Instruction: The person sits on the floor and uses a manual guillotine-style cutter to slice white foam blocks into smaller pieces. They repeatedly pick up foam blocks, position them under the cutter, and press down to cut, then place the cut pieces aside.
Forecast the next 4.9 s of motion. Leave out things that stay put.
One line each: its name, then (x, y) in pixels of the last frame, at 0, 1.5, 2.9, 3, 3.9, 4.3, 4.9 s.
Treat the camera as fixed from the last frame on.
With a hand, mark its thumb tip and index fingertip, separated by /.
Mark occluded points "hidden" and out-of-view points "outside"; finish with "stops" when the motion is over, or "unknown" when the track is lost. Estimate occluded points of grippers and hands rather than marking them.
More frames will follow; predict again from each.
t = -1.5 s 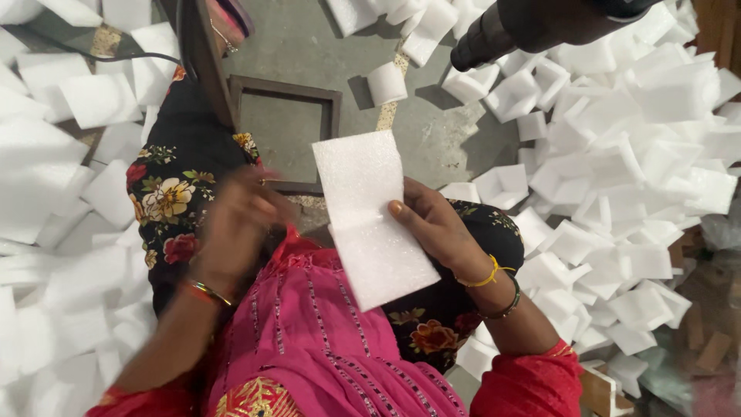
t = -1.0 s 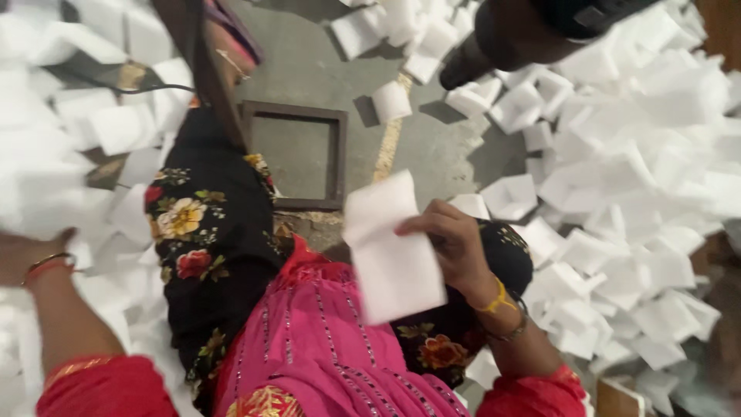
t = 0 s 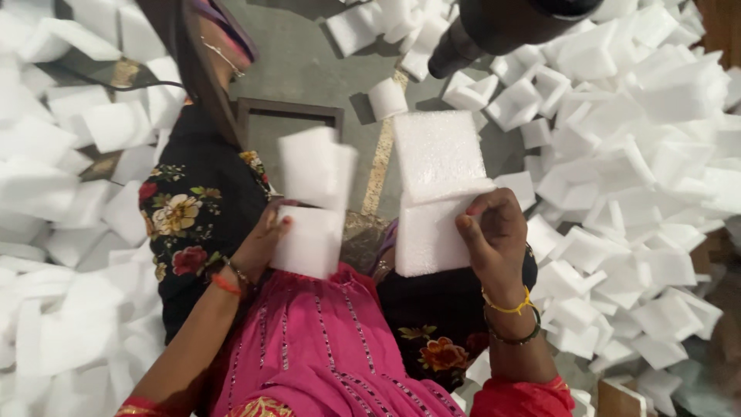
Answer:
folded white foam sheet: (443, 195) (412, 185) (393, 213) (367, 225) (422, 190) (397, 195) (423, 162)
white foam square: (308, 241) (366, 263) (356, 195) (354, 184) (376, 153) (367, 136) (383, 134)
white foam square: (310, 168) (352, 194) stops
left hand: (289, 217)/(294, 201) (358, 253)/(350, 237) (317, 224)/(374, 215) (319, 185)/(378, 210) (366, 179)/(375, 123) (347, 185)/(350, 134) (345, 118)/(387, 84)
right hand: (458, 216)/(474, 212) (427, 224)/(435, 186) (411, 238)/(435, 210) (402, 250)/(402, 216) (410, 222)/(485, 160) (384, 232)/(465, 169) (427, 163)/(468, 101)

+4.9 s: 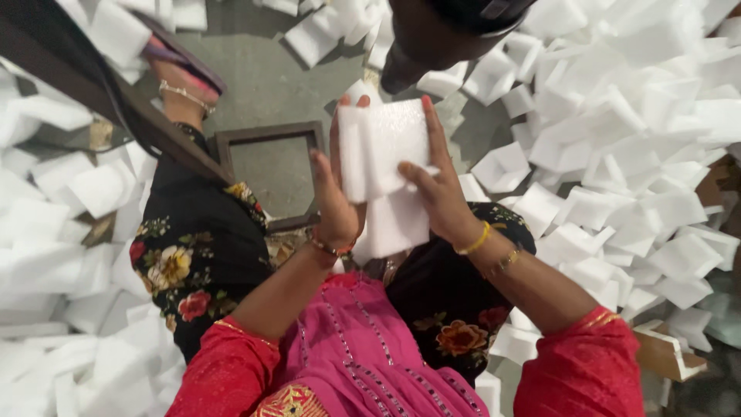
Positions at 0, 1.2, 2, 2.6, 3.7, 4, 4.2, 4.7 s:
folded white foam sheet: (397, 171) (370, 216) (366, 193) (373, 193) (401, 103) (393, 107) (400, 165) (392, 212)
white foam square: (352, 153) (328, 171) (313, 187) (329, 188) (355, 90) (351, 95) (360, 158) (348, 197)
left hand: (308, 149)/(346, 102) (331, 234)/(319, 182) (355, 231)/(288, 148) (350, 234)/(323, 154) (323, 35)/(393, 35) (322, 51)/(371, 38) (336, 147)/(347, 103) (360, 244)/(327, 201)
right hand: (402, 172)/(430, 100) (377, 243)/(414, 173) (377, 251)/(414, 147) (374, 238)/(410, 178) (415, 77)/(450, 27) (408, 92)/(443, 38) (400, 174)/(451, 116) (380, 267)/(413, 240)

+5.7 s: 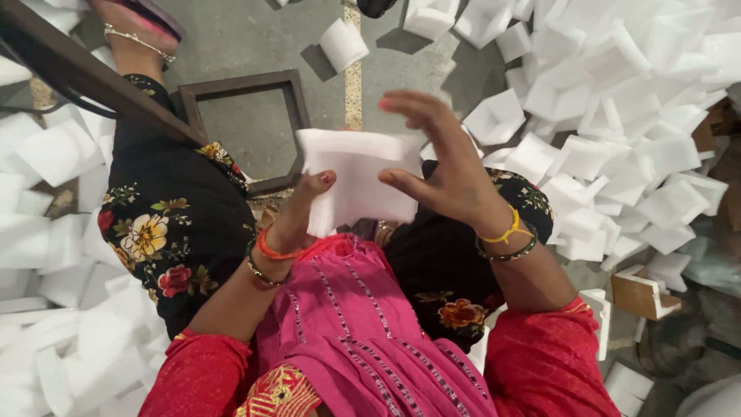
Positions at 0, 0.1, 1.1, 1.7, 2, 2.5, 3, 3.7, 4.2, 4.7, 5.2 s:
folded white foam sheet: (365, 176) (382, 175) (371, 208) (389, 172) (380, 175) (392, 83) (359, 162) hidden hidden hidden hidden
white foam square: (315, 180) (330, 175) (332, 243) (335, 179) (319, 174) (332, 71) (317, 159) hidden hidden hidden hidden
folded white foam sheet: (320, 223) (320, 223) (320, 223) (320, 223) (320, 223) (320, 223) (316, 204) (313, 191) (284, 217) (340, 131) (361, 118)
left hand: (326, 174)/(352, 134) (307, 170)/(358, 133) (319, 185)/(302, 181) (346, 257)/(297, 129) (323, 246)/(307, 123) (338, 114)/(325, 44) (344, 213)/(342, 181) (314, 194)/(306, 173) (79, 178)/(69, 162) outside outside
right hand: (391, 171)/(399, 117) (388, 160)/(391, 123) (398, 171)/(389, 113) (384, 167)/(381, 152) (385, 168)/(379, 146) (435, 75)/(423, 38) (376, 171)/(380, 135) (406, 182)/(400, 138) (342, 220)/(336, 185) (379, 155)/(390, 126) (395, 140)/(406, 111)

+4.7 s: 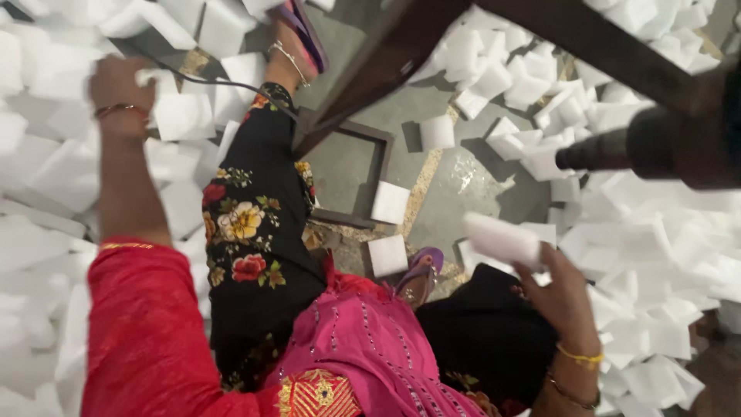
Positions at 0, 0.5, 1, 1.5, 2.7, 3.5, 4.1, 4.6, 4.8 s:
folded white foam sheet: (504, 241) (515, 234) (614, 280) (651, 258) (568, 278) (635, 245) (659, 199) (606, 270) (626, 273)
white foam square: hidden (177, 58) (516, 228) (501, 215) (500, 226) (529, 223) (580, 142) (535, 205) (519, 257)
left hand: (151, 80)/(141, 69) (183, 49)/(157, 40) (498, 276)/(506, 242) (495, 241)/(505, 206) (488, 263)/(476, 216) (516, 216)/(540, 182) (568, 125)/(600, 101) (526, 262)/(520, 206) (528, 313)/(521, 221)
right hand: (511, 265)/(525, 245) (519, 255)/(531, 234) (530, 257)/(544, 215) (588, 270)/(600, 232) (508, 302)/(588, 250) (557, 258)/(608, 208) (617, 181)/(628, 145) (532, 279)/(588, 226) (562, 280)/(598, 220)

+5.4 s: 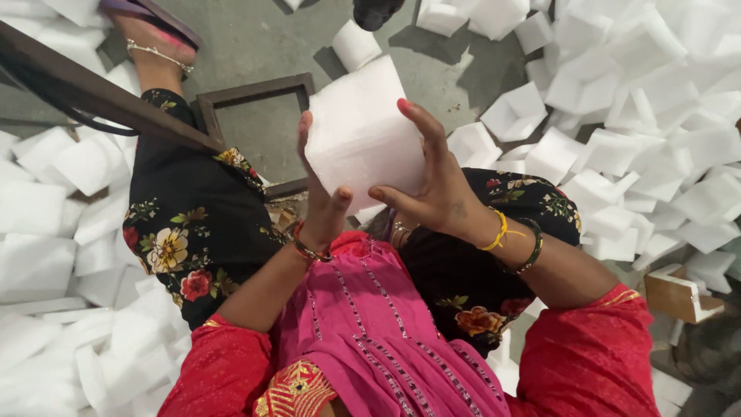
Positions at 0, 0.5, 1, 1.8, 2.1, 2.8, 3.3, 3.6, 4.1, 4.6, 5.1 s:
folded white foam sheet: (368, 137) (378, 76) (389, 78) (375, 144) (384, 143) hidden hidden hidden hidden hidden hidden
white foam square: (317, 139) (330, 79) (337, 81) (339, 155) (349, 156) hidden hidden hidden hidden hidden hidden
folded white foam sheet: outside outside outside outside outside outside outside outside (464, 85) (523, 117) (361, 163)
white foam square: (366, 199) (366, 199) (366, 199) (366, 199) (366, 199) (366, 199) (366, 199) (369, 198) (373, 196) (389, 197) (336, 127)
left hand: (345, 196)/(306, 119) (271, 90)/(312, 37) (318, 96)/(311, 41) (397, 197)/(336, 133) (394, 190)/(340, 128) (338, 143)/(323, 121) (311, 190)/(307, 184) (330, 204)/(325, 197) (362, 184)/(361, 164) (383, 208)/(381, 183) (291, 160)/(355, 149)
right hand: (374, 197)/(407, 104) (385, 76)/(415, 18) (390, 95)/(415, 39) (382, 194)/(366, 158) (380, 182)/(369, 147) (676, 40)/outside outside outside (479, 101)/(486, 80) (514, 171)/(525, 144) (391, 184)/(391, 169)

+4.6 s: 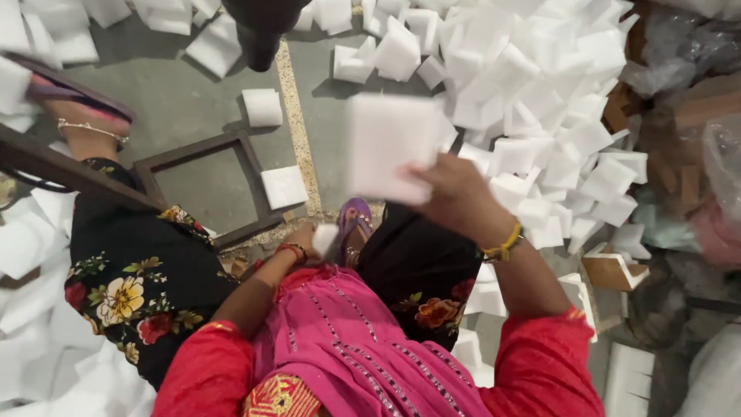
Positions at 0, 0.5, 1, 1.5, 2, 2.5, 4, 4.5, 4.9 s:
folded white foam sheet: (394, 148) (224, 222) (216, 241) (217, 216) (215, 206) (285, 107) (288, 183) (273, 177) (287, 68)
white foam square: (325, 240) (243, 184) (242, 199) (242, 216) (238, 208) (259, 96) (258, 195) (274, 219) (263, 89)
left hand: (320, 251)/(315, 228) (198, 224)/(264, 201) (232, 216)/(274, 192) (257, 249)/(215, 199) (256, 244)/(217, 192) (204, 96)/(248, 58) (295, 226)/(237, 165) (252, 220)/(258, 165) (192, 41)/(241, 12)
right hand: (408, 194)/(406, 170) (299, 227)/(293, 214) (306, 229)/(274, 208) (296, 261)/(309, 165) (295, 253)/(307, 161) (316, 111)/(310, 61) (307, 237)/(321, 147) (311, 215)/(326, 145) (308, 59)/(280, 24)

